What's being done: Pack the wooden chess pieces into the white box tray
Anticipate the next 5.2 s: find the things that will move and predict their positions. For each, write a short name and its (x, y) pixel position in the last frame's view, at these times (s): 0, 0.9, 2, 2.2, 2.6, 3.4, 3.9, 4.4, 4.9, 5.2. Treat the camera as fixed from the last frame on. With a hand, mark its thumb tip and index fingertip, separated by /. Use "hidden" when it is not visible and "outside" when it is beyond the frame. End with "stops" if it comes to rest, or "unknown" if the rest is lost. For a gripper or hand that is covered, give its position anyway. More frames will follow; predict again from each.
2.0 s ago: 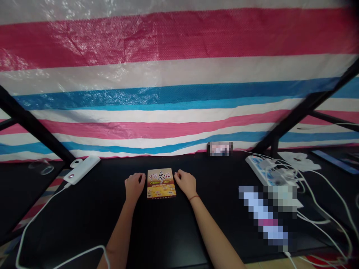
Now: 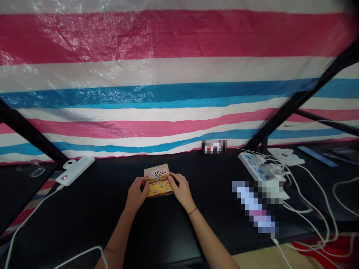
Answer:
yellow printed box lid: (158, 180) (128, 188) stops
left hand: (147, 181)/(149, 180) (66, 176)/(72, 168) (145, 176)/(146, 172) (148, 172)/(146, 173) (149, 173)/(146, 176) (152, 172)/(154, 172) (149, 172)/(147, 177) stops
right hand: (170, 177)/(168, 174) (166, 178)/(162, 177) (171, 178)/(168, 175) (171, 179)/(168, 176) (172, 179)/(167, 177) (174, 170)/(172, 164) (176, 172)/(173, 170) (172, 175)/(169, 176) stops

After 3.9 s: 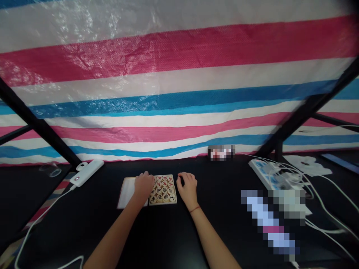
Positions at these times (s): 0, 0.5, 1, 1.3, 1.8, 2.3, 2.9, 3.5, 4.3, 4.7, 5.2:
round wooden chess piece: hidden hidden hidden hidden (168, 179) (184, 174) (183, 172) (182, 170) (179, 169) stops
left hand: (153, 177)/(151, 182) (153, 179)/(152, 183) (153, 178)/(152, 181) (153, 178)/(153, 181) (167, 177)/(166, 179) (148, 174)/(150, 173) (148, 176)/(150, 175) (148, 177)/(151, 178) (150, 179)/(151, 180) (150, 179)/(151, 180) (158, 178)/(156, 180)
right hand: (180, 178)/(177, 176) (176, 181)/(173, 181) (175, 181)/(173, 183) (176, 181)/(173, 183) (168, 183)/(166, 177) (185, 175)/(184, 172) (183, 174)/(184, 172) (181, 172)/(182, 170) (179, 171)/(180, 169) (179, 170)/(181, 166) (171, 175)/(172, 173)

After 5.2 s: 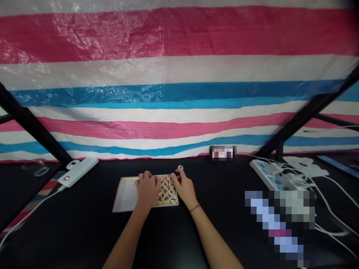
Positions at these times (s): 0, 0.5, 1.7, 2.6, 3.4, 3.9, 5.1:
round wooden chess piece: hidden (165, 177) (186, 169) hidden hidden hidden hidden
round wooden chess piece: hidden (162, 175) (166, 180) (186, 169) stops
round wooden chess piece: hidden hidden hidden hidden hidden (168, 177) (190, 169)
left hand: (158, 178)/(156, 180) (162, 177)/(162, 176) (163, 184)/(167, 175) (160, 181)/(163, 175) (163, 176)/(161, 180) (165, 174)/(164, 174) (165, 183)/(168, 174)
right hand: (173, 175)/(173, 172) (169, 179)/(170, 171) (165, 184)/(164, 177) (186, 171)/(186, 170) (173, 176)/(172, 174) (171, 180)/(169, 172) (167, 184)/(167, 178)

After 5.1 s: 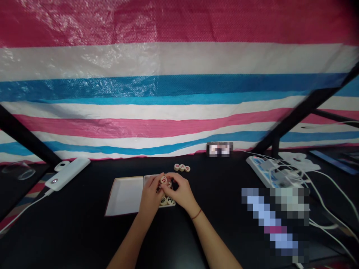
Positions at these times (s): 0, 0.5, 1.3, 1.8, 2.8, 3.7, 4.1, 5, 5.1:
round wooden chess piece: (164, 180) (189, 168) stops
round wooden chess piece: hidden hidden hidden hidden (158, 173) (167, 179) (194, 167) stops
left hand: (161, 184)/(164, 174) (162, 182)/(165, 174) (159, 181)/(162, 175) (166, 177)/(164, 181) (163, 174)/(159, 168) (166, 181)/(166, 167) (154, 181)/(153, 173) (151, 180)/(153, 176) (151, 180)/(153, 176)
right hand: (163, 185)/(163, 179) (189, 169)/(189, 166) (188, 170)/(188, 168) (170, 176)/(170, 173) (197, 171)/(198, 167) (167, 182)/(164, 177) (197, 168)/(196, 166) (192, 171)/(194, 168) (192, 170)/(193, 168)

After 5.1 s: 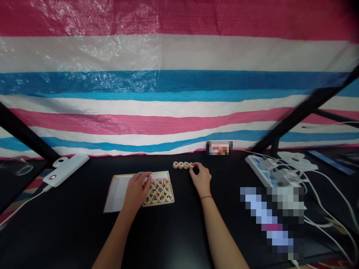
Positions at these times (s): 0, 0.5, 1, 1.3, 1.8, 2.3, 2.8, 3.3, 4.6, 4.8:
round wooden chess piece: hidden hidden hidden hidden (160, 181) (177, 172) (176, 173) hidden hidden hidden
round wooden chess piece: hidden hidden hidden hidden (156, 178) (145, 171) (160, 180) (177, 171) stops
left hand: (149, 177)/(152, 174) (146, 178)/(150, 175) (146, 182)/(148, 184) (147, 182)/(148, 181) (154, 178)/(155, 175) (148, 174)/(145, 167) (157, 185)/(163, 174) (152, 180)/(155, 175) (153, 182)/(153, 184) (154, 181)/(153, 179)
right hand: (191, 168)/(192, 166) (187, 167)/(187, 164) (168, 174)/(164, 175) (168, 174)/(164, 175) (158, 185)/(156, 177) (179, 174)/(178, 174) (160, 185)/(160, 180) (178, 174)/(178, 172) (166, 177)/(165, 175) (169, 177)/(167, 174)

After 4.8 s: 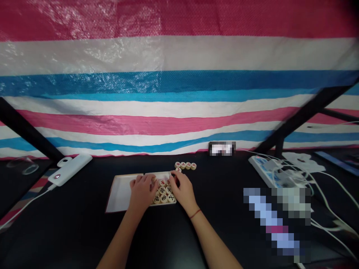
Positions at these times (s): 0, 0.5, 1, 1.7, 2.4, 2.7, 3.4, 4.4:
round wooden chess piece: hidden (154, 174) (154, 177) (187, 172) (185, 170) (184, 170) (184, 171) hidden
left hand: (156, 181)/(156, 179) (156, 176)/(155, 171) (158, 179)/(157, 171) (162, 183)/(163, 175) (157, 181)/(160, 175) (156, 181)/(158, 175) (163, 182)/(162, 184) (161, 179)/(161, 174)
right hand: (171, 177)/(169, 174) (183, 172)/(183, 167) (186, 173)/(185, 169) (187, 174)/(187, 170) (185, 174)/(185, 172) (184, 174)/(185, 169) (170, 177)/(168, 175) (183, 174)/(183, 170)

